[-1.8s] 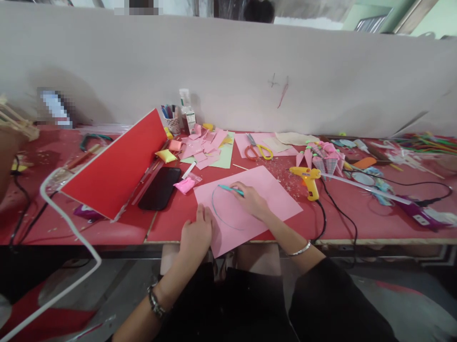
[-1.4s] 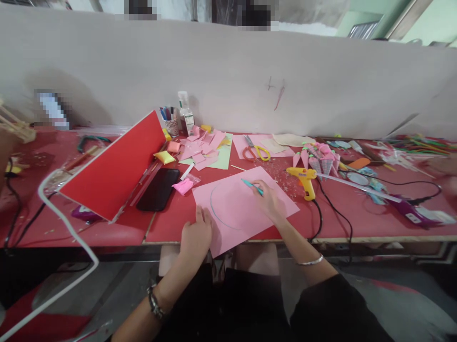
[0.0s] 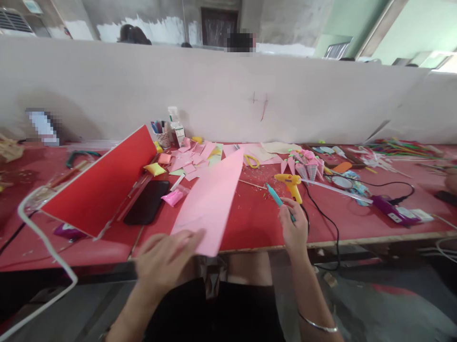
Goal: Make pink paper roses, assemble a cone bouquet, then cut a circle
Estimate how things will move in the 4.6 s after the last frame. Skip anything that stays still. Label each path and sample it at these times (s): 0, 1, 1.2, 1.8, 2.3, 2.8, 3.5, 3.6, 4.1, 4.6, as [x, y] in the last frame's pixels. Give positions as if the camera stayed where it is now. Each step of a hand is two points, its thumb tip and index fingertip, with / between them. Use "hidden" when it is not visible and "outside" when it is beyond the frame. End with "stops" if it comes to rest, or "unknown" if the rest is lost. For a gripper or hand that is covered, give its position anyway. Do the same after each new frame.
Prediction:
pink paper sheet with drawn circle: [213, 201] [218, 214] [218, 214] [218, 214] [218, 214] [218, 214] [218, 214] [218, 214] [218, 214] [218, 210]
teal marker pen: [279, 201] [202, 205] [204, 208] [209, 190] [204, 199] [204, 198] [210, 190] [204, 197] [221, 182] [250, 184]
left hand: [183, 241]/[201, 230] [177, 232]/[178, 226] [177, 231]/[179, 227] [179, 231]/[181, 226] [179, 230]/[180, 226] [179, 231]/[180, 226] [177, 231]/[180, 226] [177, 231]/[180, 226] [180, 240]/[184, 226] [177, 246]/[188, 245]
right hand: [283, 206]/[279, 202] [206, 204]/[203, 205] [206, 206]/[205, 207] [210, 190]/[209, 191] [204, 198]/[204, 200] [205, 197]/[205, 199] [211, 190]/[210, 191] [206, 195]/[205, 196] [222, 181]/[221, 182] [251, 191]/[245, 185]

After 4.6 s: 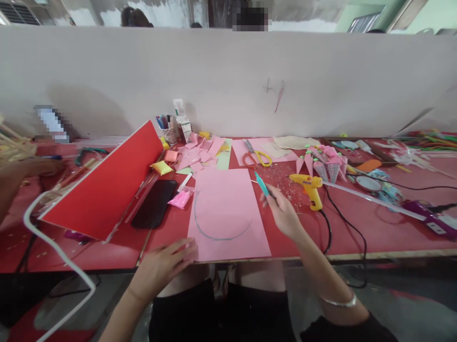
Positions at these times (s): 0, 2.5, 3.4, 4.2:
pink paper sheet with drawn circle: [227, 214] [228, 216] [211, 210] [235, 221]
teal marker pen: [264, 188] [264, 201] [271, 198] [248, 189]
right hand: [265, 197]/[258, 188] [269, 210]/[261, 201] [276, 205]/[271, 197] [252, 192]/[246, 188]

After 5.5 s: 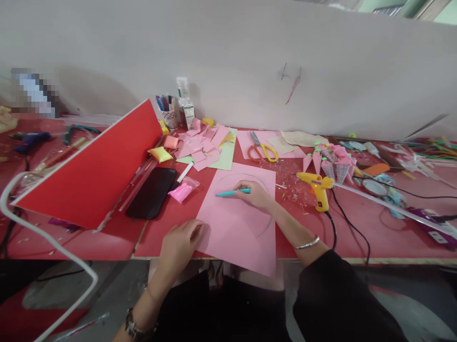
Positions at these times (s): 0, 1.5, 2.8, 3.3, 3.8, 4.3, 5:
teal marker pen: [233, 193] [250, 174] [232, 215] [222, 207] [229, 209] [219, 201] [226, 210]
left hand: [199, 228]/[202, 229] [253, 264]/[258, 260] [193, 241]/[208, 249] [193, 242]/[207, 248] [194, 244]/[209, 248] [196, 245]/[210, 248] [198, 247]/[211, 249]
right hand: [235, 191]/[235, 191] [252, 174]/[249, 173] [227, 203]/[233, 214] [220, 196]/[223, 206] [227, 198]/[229, 208] [217, 192]/[220, 202] [224, 198]/[226, 209]

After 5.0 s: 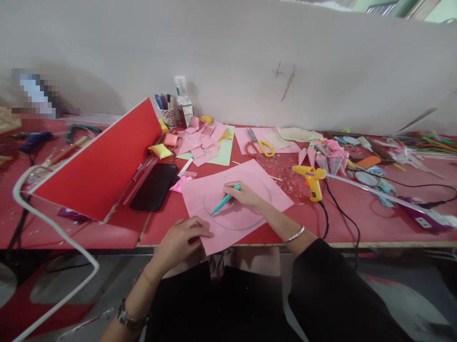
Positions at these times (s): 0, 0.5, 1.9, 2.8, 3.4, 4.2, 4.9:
teal marker pen: [225, 200] [219, 191] [227, 200] [227, 199] [240, 178] [227, 197] [229, 190]
left hand: [199, 236]/[211, 238] [199, 237]/[212, 238] [215, 245]/[226, 244] stops
right hand: [223, 190]/[225, 200] [218, 182]/[220, 191] [226, 194]/[227, 202] [225, 194]/[227, 199] [239, 174]/[239, 179] [227, 192]/[227, 197] [228, 187]/[229, 192]

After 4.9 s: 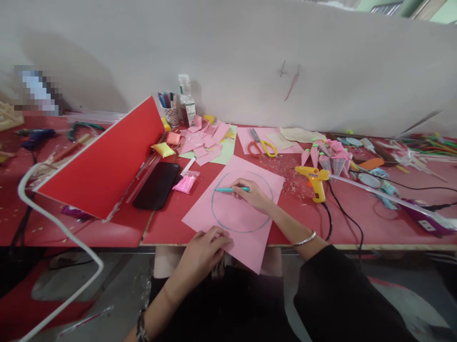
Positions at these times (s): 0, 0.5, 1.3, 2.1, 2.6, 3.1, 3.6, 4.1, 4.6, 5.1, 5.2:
pink paper sheet with drawn circle: [237, 210] [237, 210] [231, 207] [228, 205] [228, 205] [228, 205] [228, 205] [228, 205] [228, 205] [220, 204] [217, 206]
teal marker pen: [232, 190] [238, 205] [294, 187] [289, 199] [286, 198] [283, 205] [269, 220] [267, 219] [290, 202] [296, 196] [295, 194]
left hand: [218, 244]/[230, 243] [218, 244]/[230, 243] [199, 236]/[207, 237] [194, 246]/[206, 234] [194, 250]/[207, 233] [194, 252]/[206, 233] [195, 251]/[206, 232] [196, 253]/[207, 235] [198, 250]/[207, 232] [166, 233]/[190, 227] [160, 231]/[182, 225]
right hand: [232, 187]/[232, 191] [236, 196]/[239, 205] [285, 180]/[292, 187] [271, 194]/[278, 198] [276, 193]/[279, 202] [272, 200]/[278, 211] [256, 215]/[262, 225] [255, 217]/[264, 226] [277, 198]/[282, 207] [276, 193]/[283, 198] [274, 190]/[282, 195]

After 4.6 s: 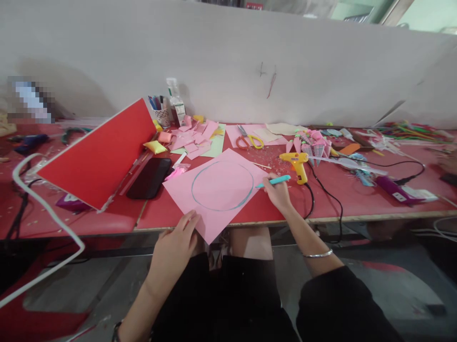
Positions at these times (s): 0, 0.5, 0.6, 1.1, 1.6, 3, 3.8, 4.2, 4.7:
pink paper sheet with drawn circle: [217, 190] [210, 189] [207, 191] [205, 187] [205, 187] [205, 187] [207, 188] [209, 188] [211, 185]
teal marker pen: [273, 181] [277, 174] [276, 172] [248, 184] [248, 185] [239, 155] [248, 153] [249, 171] [255, 165]
left hand: [190, 230]/[198, 216] [158, 216]/[182, 212] [153, 215]/[175, 211] [166, 208]/[169, 199] [173, 210]/[170, 195] [173, 210]/[171, 197] [170, 204]/[167, 193] [169, 203]/[165, 193] unknown
right hand: [262, 179]/[267, 187] [260, 173]/[267, 178] [258, 171]/[266, 176] [236, 187]/[244, 190] [236, 190]/[245, 192] [233, 162]/[239, 163] [238, 154]/[236, 155] [248, 176]/[248, 170] [253, 167]/[254, 163]

